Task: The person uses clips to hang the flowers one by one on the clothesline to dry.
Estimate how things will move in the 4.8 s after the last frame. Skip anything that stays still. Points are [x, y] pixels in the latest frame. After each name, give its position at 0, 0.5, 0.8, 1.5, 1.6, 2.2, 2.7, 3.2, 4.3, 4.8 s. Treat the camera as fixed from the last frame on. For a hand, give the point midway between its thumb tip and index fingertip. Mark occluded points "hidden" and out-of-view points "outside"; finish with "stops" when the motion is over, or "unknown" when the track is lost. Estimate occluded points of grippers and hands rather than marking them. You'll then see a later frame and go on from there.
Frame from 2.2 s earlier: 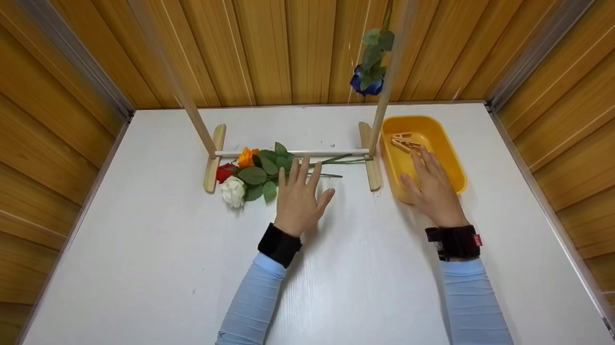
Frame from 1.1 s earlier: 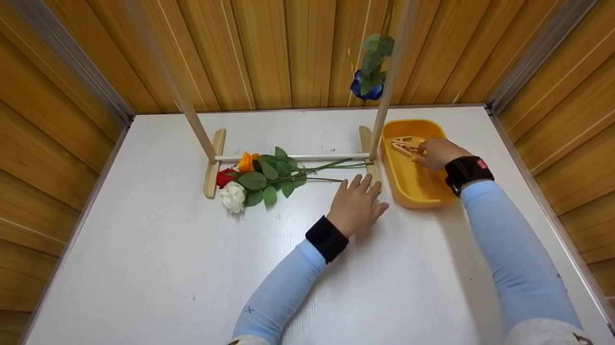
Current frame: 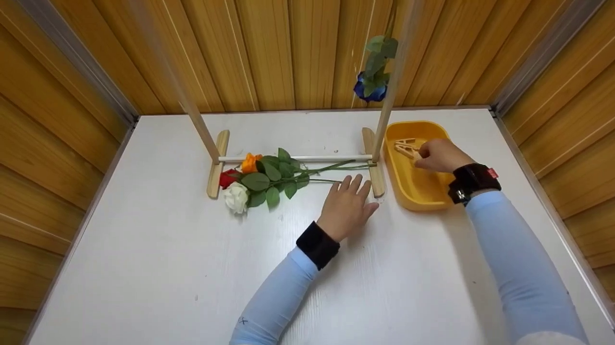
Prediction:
beige clothes clip: [416, 153] [406, 158] [389, 163] [375, 175] [374, 177] [368, 186] [370, 189] [372, 188] [378, 187] [379, 186]
left hand: [379, 196] [366, 192] [369, 192] [375, 196] [375, 197] [370, 196] [366, 198] [367, 201] [326, 178] [319, 179]
right hand: [423, 168] [407, 163] [391, 176] [377, 192] [376, 192] [374, 190] [372, 192] [371, 192] [379, 188] [380, 188]

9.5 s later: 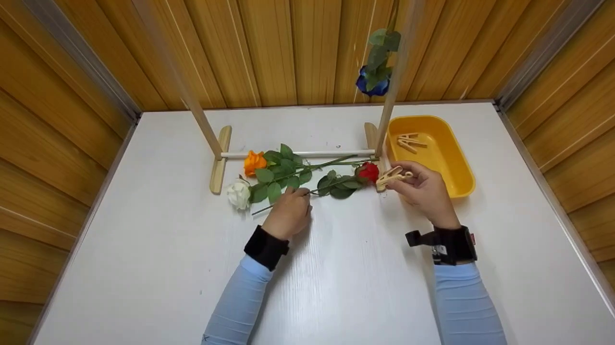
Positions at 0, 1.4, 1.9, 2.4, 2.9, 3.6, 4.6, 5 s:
red rose: [334, 186] [337, 200] [341, 206] [342, 208] [341, 208] [341, 209] [331, 201] [330, 189]
left hand: [315, 207] [317, 205] [317, 205] [316, 208] [306, 204] [310, 209] [310, 180] [314, 164]

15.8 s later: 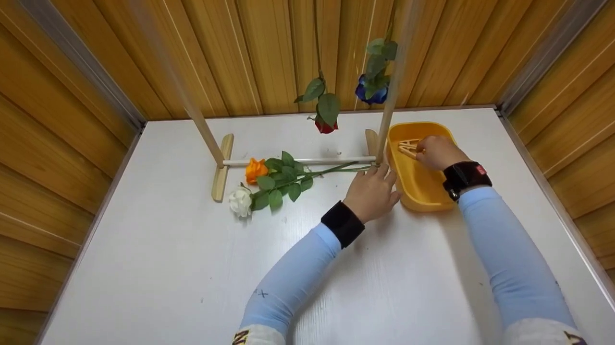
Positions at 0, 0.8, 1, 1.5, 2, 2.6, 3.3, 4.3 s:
beige clothes clip: [410, 150] [408, 153] [409, 152] [407, 146] [380, 171] [359, 192] stops
left hand: [403, 184] [401, 190] [392, 190] [383, 185] [363, 185] [357, 195] stops
right hand: [422, 157] [416, 166] [415, 165] [417, 159] [395, 180] [372, 199] [363, 197] [366, 195]

